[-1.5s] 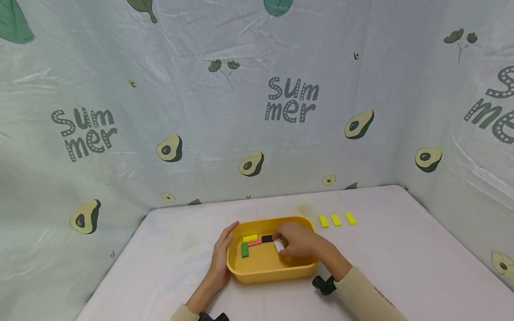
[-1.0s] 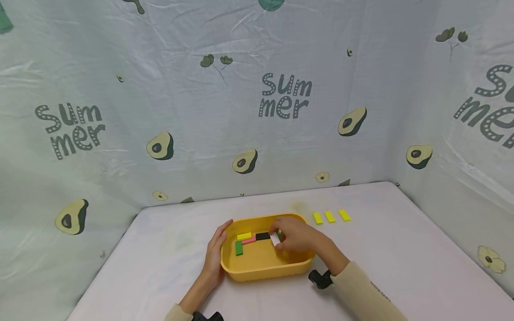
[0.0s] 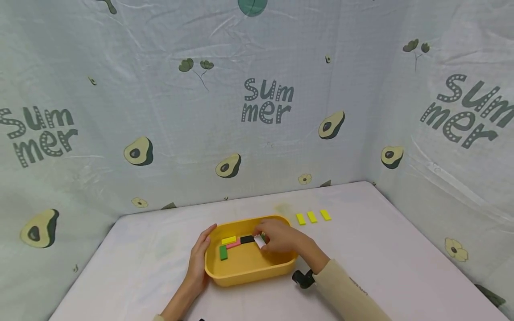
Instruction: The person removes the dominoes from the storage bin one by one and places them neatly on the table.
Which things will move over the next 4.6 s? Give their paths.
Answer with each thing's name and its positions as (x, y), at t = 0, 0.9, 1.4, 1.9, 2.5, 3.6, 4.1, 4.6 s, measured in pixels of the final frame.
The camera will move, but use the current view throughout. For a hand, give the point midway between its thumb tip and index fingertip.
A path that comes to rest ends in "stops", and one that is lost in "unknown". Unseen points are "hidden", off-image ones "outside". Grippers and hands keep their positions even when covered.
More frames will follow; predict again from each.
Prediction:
white domino: (259, 241) (268, 229) (321, 205) (336, 211) (336, 212) hidden (338, 213) (338, 213)
right hand: (253, 245) (264, 232) (311, 208) (330, 210) (331, 211) (299, 195) (260, 220) (247, 244)

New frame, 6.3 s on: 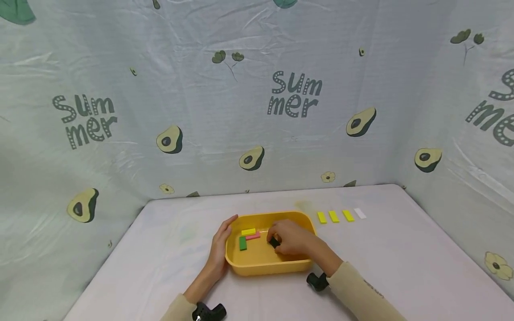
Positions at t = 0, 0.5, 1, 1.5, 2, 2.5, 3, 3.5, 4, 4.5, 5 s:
black domino: (274, 243) (273, 243) (276, 231) (297, 212) (316, 200) (335, 196) (357, 198) (367, 208) (369, 211) stops
right hand: (269, 247) (267, 247) (272, 234) (291, 216) (312, 203) (330, 198) (351, 200) (362, 209) (366, 214) (366, 213) (359, 202)

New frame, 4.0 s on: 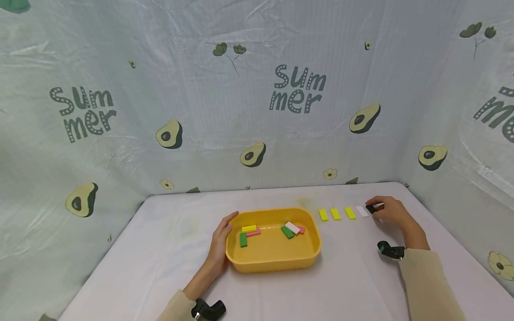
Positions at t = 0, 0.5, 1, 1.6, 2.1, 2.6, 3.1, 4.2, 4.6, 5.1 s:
green domino: (243, 240) (243, 240) (243, 240) (243, 240) (243, 240) (243, 240) (245, 244) (249, 246) (251, 246) (255, 245)
right hand: (367, 212) (368, 211) (362, 200) (303, 199) (273, 221) (246, 237) (243, 244) (246, 245) (246, 248) (250, 246)

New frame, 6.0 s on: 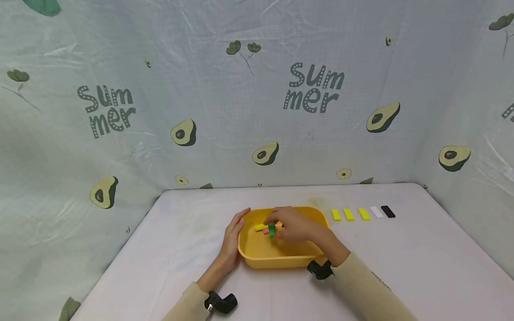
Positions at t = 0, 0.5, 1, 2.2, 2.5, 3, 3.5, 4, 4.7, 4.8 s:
green domino: (272, 229) (280, 218) (292, 212) (343, 224) (343, 231) stops
right hand: (268, 230) (274, 218) (285, 213) (338, 224) (337, 230) (335, 233) (335, 233) (335, 230) (335, 223) (334, 220)

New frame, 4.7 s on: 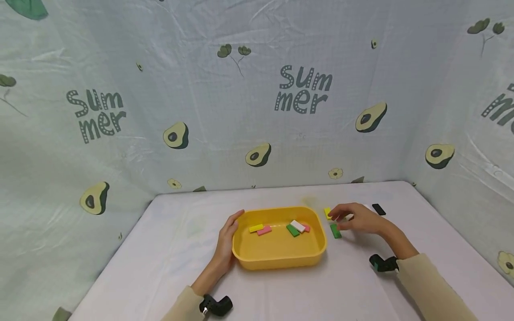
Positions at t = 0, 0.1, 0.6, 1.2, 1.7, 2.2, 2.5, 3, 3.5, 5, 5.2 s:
right hand: (328, 222) (326, 219) (292, 212) (263, 226) (266, 231) (265, 233) (265, 236) (265, 238) (266, 239) (267, 230) (267, 230)

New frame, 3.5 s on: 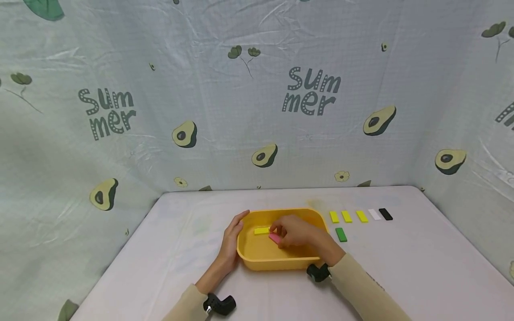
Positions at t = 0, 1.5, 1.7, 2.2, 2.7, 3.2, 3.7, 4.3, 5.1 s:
pink domino: (275, 238) (277, 229) (277, 230) (281, 223) (310, 215) (349, 217) (355, 231) (356, 236) (355, 238)
right hand: (270, 240) (272, 231) (272, 231) (276, 225) (305, 216) (342, 218) (349, 231) (348, 236) (349, 222)

